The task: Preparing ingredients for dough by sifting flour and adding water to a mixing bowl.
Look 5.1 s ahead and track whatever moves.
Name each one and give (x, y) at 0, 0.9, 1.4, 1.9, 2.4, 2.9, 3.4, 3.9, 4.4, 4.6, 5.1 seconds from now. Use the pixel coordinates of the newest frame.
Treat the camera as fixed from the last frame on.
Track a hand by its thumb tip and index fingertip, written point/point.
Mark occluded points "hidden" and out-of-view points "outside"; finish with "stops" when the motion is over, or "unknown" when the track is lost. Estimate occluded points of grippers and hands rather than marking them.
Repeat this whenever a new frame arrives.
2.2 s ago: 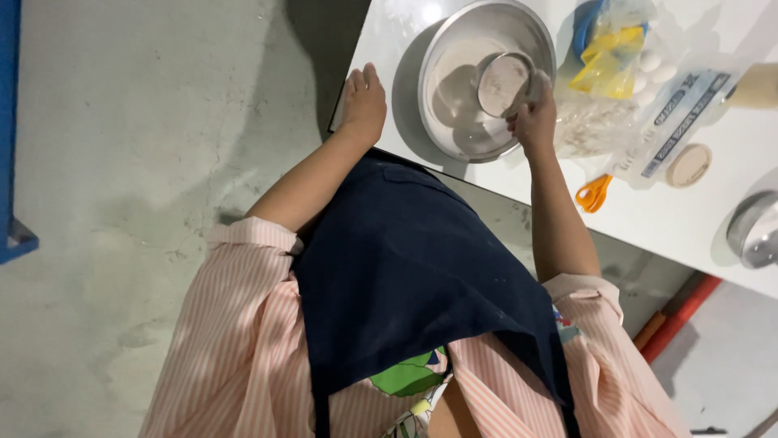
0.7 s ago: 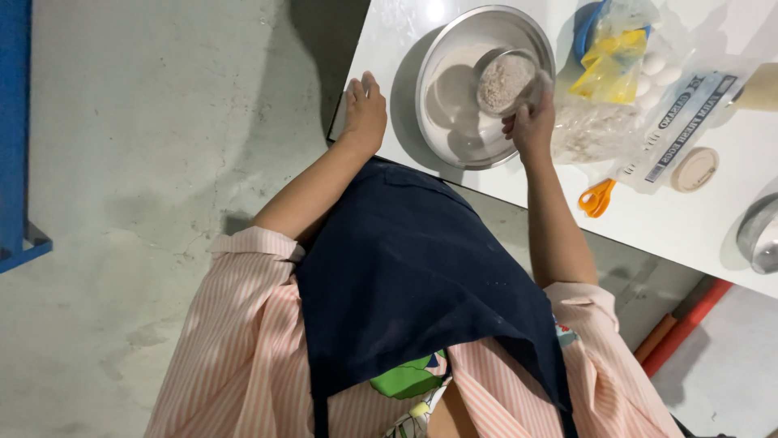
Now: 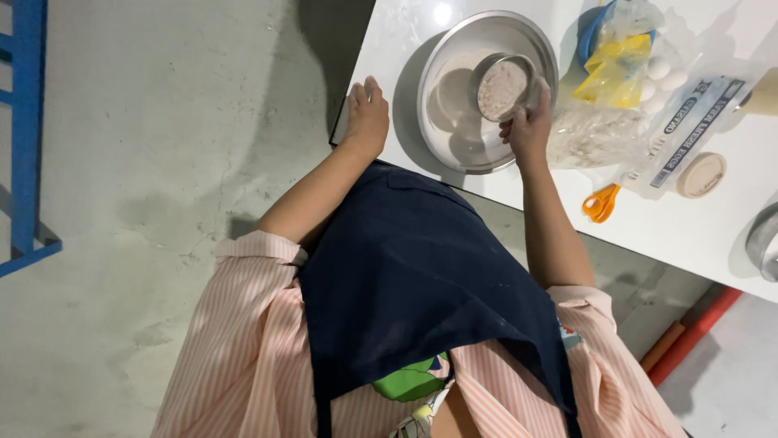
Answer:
small round metal sieve: (503, 88) (505, 91) (499, 100) (508, 94) (502, 98) (511, 97) (504, 97) (511, 100) (527, 92) (532, 86) (514, 91)
right hand: (519, 112)/(534, 78) (523, 115)/(536, 80) (525, 116)/(539, 80) (525, 118)/(536, 83) (523, 119)/(537, 85) (525, 121)/(540, 91) (522, 120)/(537, 88) (533, 117)/(549, 88) (540, 117)/(557, 88) (548, 110)/(566, 78) (535, 117)/(550, 82)

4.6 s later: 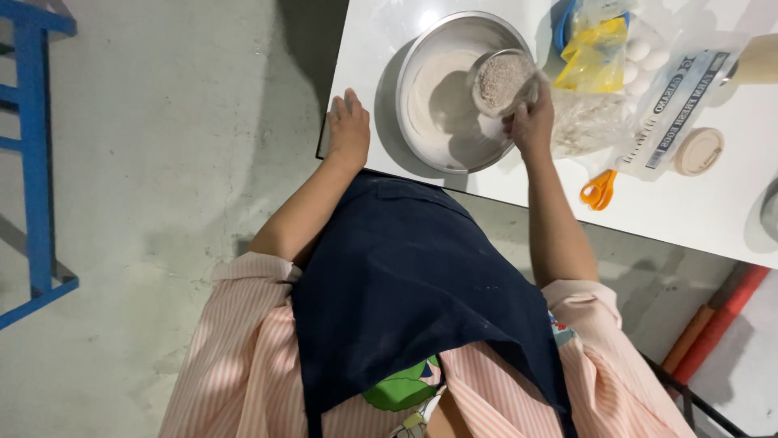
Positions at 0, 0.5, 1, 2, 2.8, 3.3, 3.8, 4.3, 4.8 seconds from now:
small round metal sieve: (504, 82) (487, 88) (491, 85) (481, 123) stops
steel mixing bowl full of flour: (772, 213) (772, 213) (772, 213) (772, 213) (772, 213) (772, 213) (772, 213) (772, 213) outside
left hand: (354, 139)/(354, 103) (353, 142)/(354, 102) (354, 147)/(355, 100) (400, 87)/(394, 61) (551, 143)/(540, 119) (614, 258)/(612, 233) (677, 248)/(677, 226) (723, 241)/(716, 217) (746, 256)/(728, 235)
right hand: (523, 103)/(536, 69) (510, 111)/(520, 75) (515, 105)/(533, 74) (507, 137)/(508, 136) (525, 228)/(533, 214) (626, 310)/(627, 299) (688, 292)/(686, 284) (769, 268)/(761, 258) (774, 232)/(763, 226)

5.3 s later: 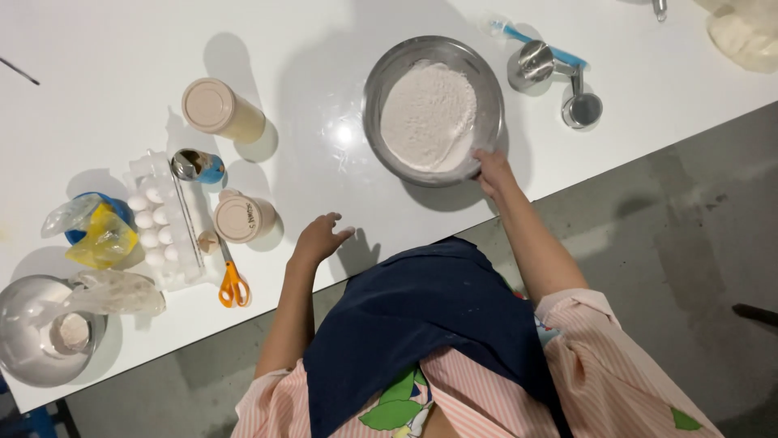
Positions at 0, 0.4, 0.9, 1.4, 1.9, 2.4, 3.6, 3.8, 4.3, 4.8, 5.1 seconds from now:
set of steel measuring cups: (554, 79) (554, 79) (554, 79) (550, 85) (583, 18) outside (480, 136) (490, 124) (608, 105) (678, 271) (719, 398)
left hand: (352, 229)/(337, 217) (342, 225)/(330, 213) (352, 218)/(343, 207) (418, 199)/(400, 197) (447, 190)/(425, 192) (495, 162)/(483, 165) (492, 135)/(497, 129) (500, 121)/(507, 116) (614, 112)/(611, 127) (683, 280)/(670, 287) (728, 403)/(713, 406)
right hand: (475, 147)/(481, 148) (473, 146)/(476, 148) (474, 154)/(480, 155) (567, 90)/(573, 77) (603, 9)/(608, 16) outside (502, 129)/(490, 141) (512, 123)/(505, 142) (618, 179)/(612, 178) (679, 352)/(667, 354) outside

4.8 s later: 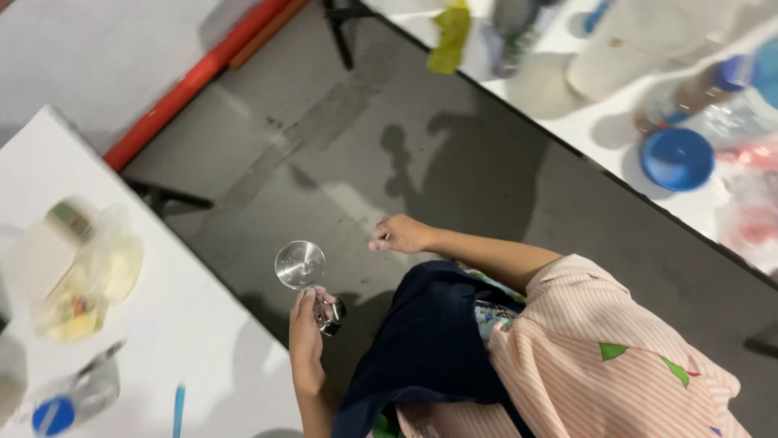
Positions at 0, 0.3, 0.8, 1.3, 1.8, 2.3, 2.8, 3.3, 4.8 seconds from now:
set of steel measuring cups: (309, 281) (399, 199) (464, 167) (530, 154) (580, 156) (572, 149) (621, 143) (632, 136) (646, 140)
small blue plastic bowl: (677, 159) (677, 159) (677, 159) (677, 159) (677, 159) (669, 164) (654, 111) stops
brown jar with blue cap: (690, 95) (690, 95) (690, 95) (690, 94) (679, 44) (656, 35) stops
left hand: (311, 291)/(322, 292) (393, 210)/(402, 215) (459, 169)/(462, 180) (527, 157)/(530, 168) (579, 163)/(585, 173) (568, 155)/(574, 164) (618, 146)/(619, 158) (631, 143)/(630, 154) (641, 138)/(640, 149)
right hand: (373, 250)/(381, 247) (492, 177)/(489, 176) (666, 168)/(674, 160) (668, 106)/(704, 94) (654, 54)/(693, 40) (673, 147)/(676, 133) outside outside (776, 197)/outside

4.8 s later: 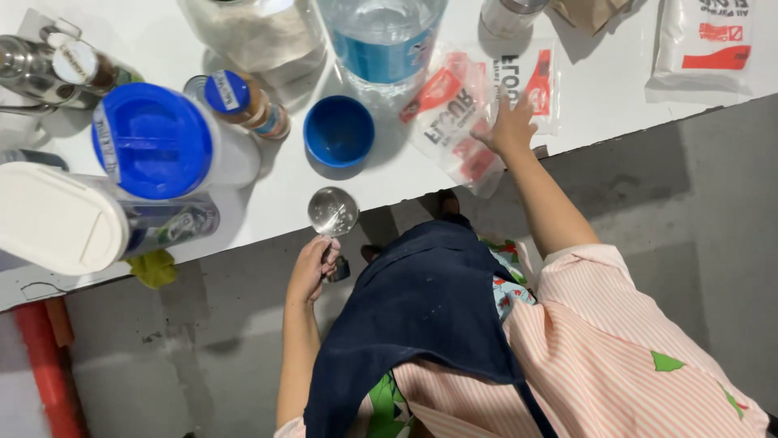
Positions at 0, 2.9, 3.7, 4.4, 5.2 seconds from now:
set of steel measuring cups: (334, 226) (398, 269) (416, 300) (424, 296) (427, 292)
empty clear flour bag with red print: (453, 122) (488, 84) stops
10-liter clear water jug with blue label: (383, 43) (383, 43) (412, 179) (390, 201) (392, 194)
left hand: (327, 237)/(336, 245) (405, 284)/(419, 286) (425, 323)/(437, 325) (435, 319)/(446, 317) (437, 312)/(448, 312)

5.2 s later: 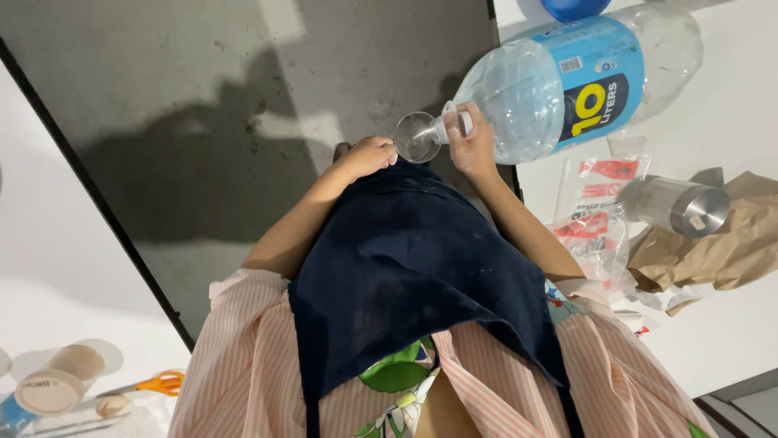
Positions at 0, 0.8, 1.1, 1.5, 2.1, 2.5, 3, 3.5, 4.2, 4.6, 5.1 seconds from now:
right hand: (447, 114)/(452, 116) (442, 112)/(445, 111) (440, 115)/(442, 113) (440, 116)/(442, 111) stops

